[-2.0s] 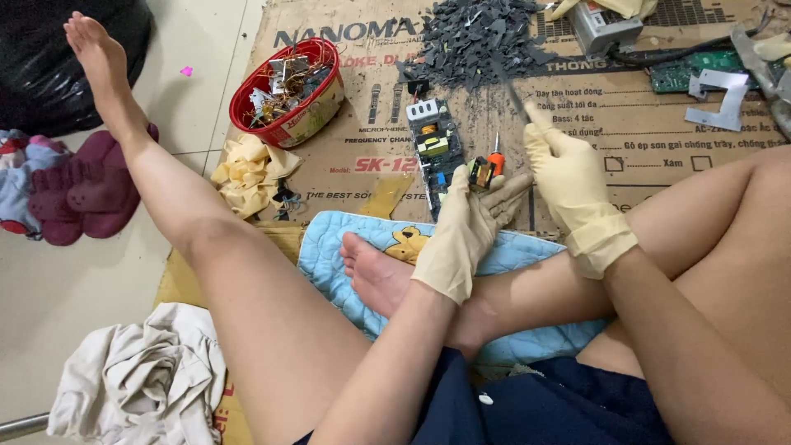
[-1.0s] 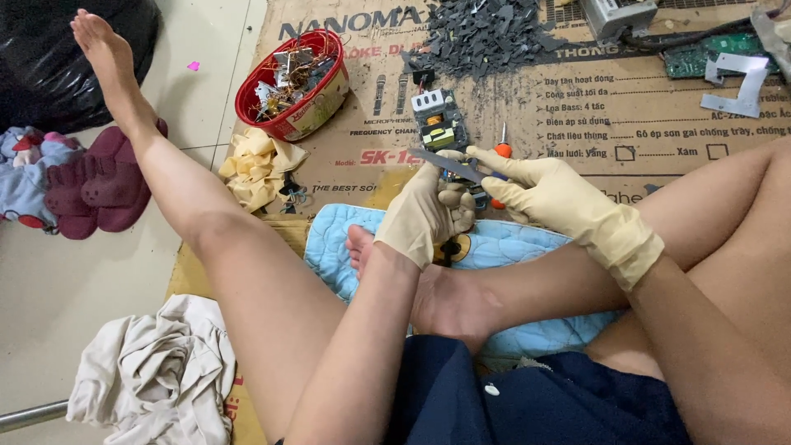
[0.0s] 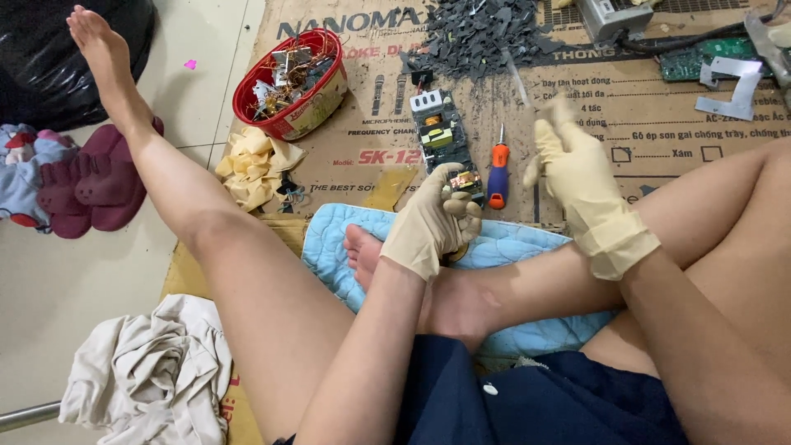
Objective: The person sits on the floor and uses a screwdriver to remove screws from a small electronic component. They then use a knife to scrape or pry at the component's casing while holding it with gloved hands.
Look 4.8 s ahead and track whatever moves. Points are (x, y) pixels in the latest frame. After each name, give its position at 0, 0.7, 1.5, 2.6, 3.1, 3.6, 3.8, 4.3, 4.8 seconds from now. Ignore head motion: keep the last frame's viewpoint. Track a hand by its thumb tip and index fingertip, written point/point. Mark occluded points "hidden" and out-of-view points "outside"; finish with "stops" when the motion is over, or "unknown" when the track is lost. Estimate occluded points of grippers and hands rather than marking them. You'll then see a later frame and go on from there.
yellow-handled knife: (530, 106) (467, 185) (510, 118) (502, 145) (494, 147) (483, 159) (480, 164) (481, 165) (569, 137)
left hand: (456, 161)/(449, 190) (454, 162)/(441, 192) (448, 159)/(442, 196) (417, 189)/(449, 192) (431, 182)/(461, 196) (461, 172)/(471, 185) (455, 170)/(461, 186) (448, 170)/(456, 175) (443, 162)/(449, 153)
right hand: (545, 121)/(547, 104) (483, 194)/(464, 164) (522, 130)/(513, 154) (471, 173)/(481, 159) (470, 182)/(475, 175) (483, 193)/(490, 164) (480, 196)/(484, 172) (472, 195)/(480, 180) (522, 157)/(536, 173)

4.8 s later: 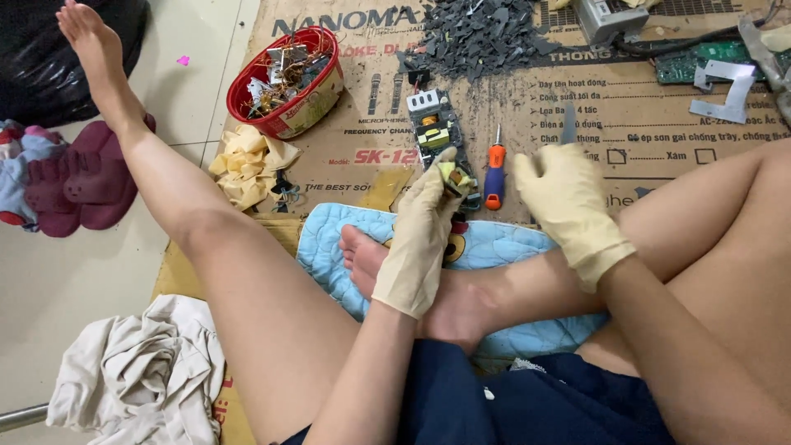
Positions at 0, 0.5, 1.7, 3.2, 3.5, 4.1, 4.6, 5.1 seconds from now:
yellow-handled knife: (569, 138) (552, 163) stops
small transformer with yellow-green tape: (457, 180) (448, 177) (447, 190) (438, 186) (438, 187) (434, 187) (442, 195) (445, 194)
scrap of yellow tape: hidden hidden hidden (475, 190) (474, 167) (470, 114) stops
left hand: (441, 162)/(447, 153) (443, 168)/(443, 154) (436, 170)/(445, 186) (425, 181)/(438, 158) (434, 188)/(440, 160) (457, 200)/(444, 157) (470, 210)/(455, 165) (449, 181)/(448, 172)
right hand: (519, 157)/(533, 174) (454, 185)/(450, 198) (458, 200)/(448, 211) (481, 178)/(485, 185) (488, 172)/(547, 91) (458, 188)/(463, 169) (463, 179)/(463, 173) (454, 189)/(466, 133)

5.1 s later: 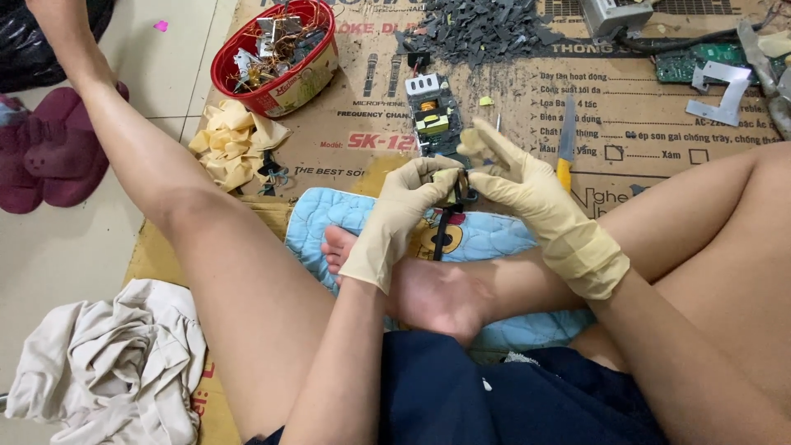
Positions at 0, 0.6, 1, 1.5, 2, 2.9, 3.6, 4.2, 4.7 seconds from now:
small transformer with yellow-green tape: (455, 185) (450, 180) (463, 179) (485, 173) (467, 169) (314, 124) (275, 128) stops
left hand: (455, 173)/(452, 163) (436, 168)/(444, 162) (433, 155)/(443, 181) (476, 172)/(467, 147) (444, 154)/(443, 164) (292, 117)/(304, 126) (394, 158)/(393, 167) (430, 168)/(423, 182) (427, 170)/(419, 186)
right hand: (463, 181)/(476, 123) (470, 214)/(529, 93) (458, 203)/(507, 97) (488, 161)/(497, 148) (509, 135)/(475, 151) (522, 144)/(496, 154) (564, 150)/(573, 160) (563, 132)/(577, 128) (483, 185)/(498, 190)

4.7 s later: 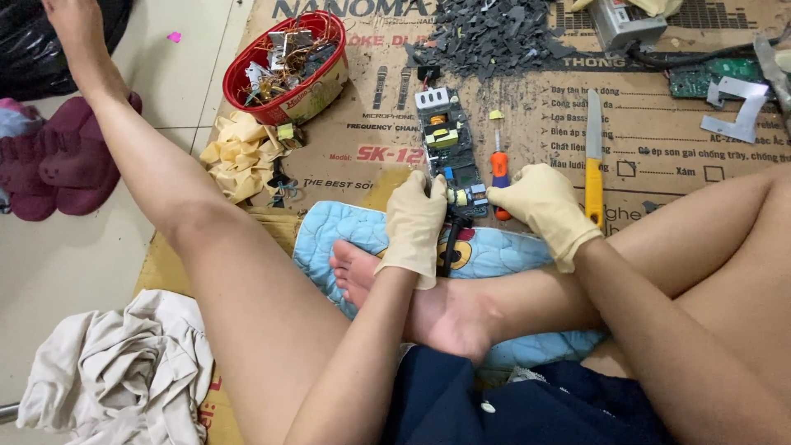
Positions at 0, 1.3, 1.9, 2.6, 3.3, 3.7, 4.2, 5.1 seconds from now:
orange and blue screwdriver: (499, 171) (504, 198) (503, 199) (487, 182) (481, 214) (470, 197) (456, 177) (483, 166)
right hand: (495, 193)/(510, 199) (521, 205)/(531, 196) (522, 212)/(540, 214) (495, 190)/(531, 196) (481, 227)/(498, 244) (484, 172)/(497, 179) (494, 193)/(510, 197) (520, 168)/(541, 192)

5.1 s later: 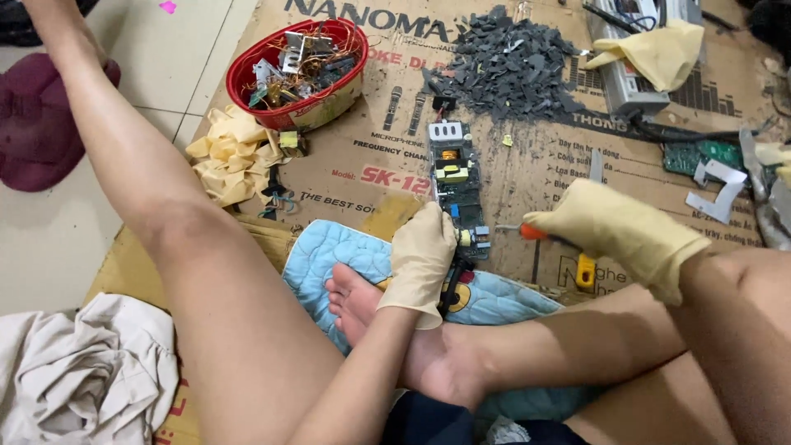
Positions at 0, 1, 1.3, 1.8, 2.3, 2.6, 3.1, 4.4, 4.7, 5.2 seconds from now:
orange and blue screwdriver: (534, 231) (504, 236) (509, 247) (509, 260) (513, 237) (508, 243) (501, 251) (508, 229) (501, 236) (490, 248)
right hand: (534, 215)/(551, 241) (509, 231)/(521, 240) (504, 234)/(536, 257) (506, 262)/(517, 284) (507, 229)/(539, 245) (507, 229)/(537, 255) (501, 236)/(525, 262) (516, 223)/(535, 245) (497, 239)/(527, 242) (479, 247)/(498, 270)

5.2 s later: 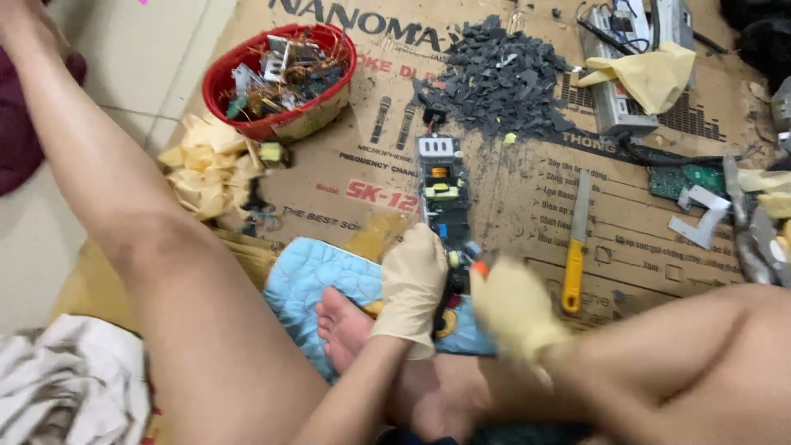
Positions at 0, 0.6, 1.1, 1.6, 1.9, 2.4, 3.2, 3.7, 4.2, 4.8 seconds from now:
orange and blue screwdriver: (481, 269) (496, 276) (534, 262) (545, 266) (551, 268) stops
long power supply circuit board: (445, 204) (445, 204) (445, 204) (445, 204) (448, 206) (459, 206) (481, 214) stops
tiny yellow coil component: (454, 258) (454, 258) (454, 258) (454, 258) (454, 258) (454, 258) (467, 246) hidden hidden (463, 246)
left hand: (433, 239)/(428, 248) (445, 238)/(435, 251) (439, 239)/(430, 251) (439, 239)/(431, 253) (441, 237)/(428, 250) (441, 233)/(431, 248) (449, 233)/(448, 233) (458, 216)/(471, 233) (461, 232)/(457, 242) (473, 235)/(466, 242)
right hand: (470, 269)/(488, 292) (493, 279)/(504, 297) (549, 266)/(538, 293) (468, 239)/(489, 258) (479, 239)/(482, 261) (486, 229)/(493, 266) (478, 230)/(468, 254) (473, 248)/(489, 237) (478, 248)/(496, 253) (480, 242)/(478, 252)

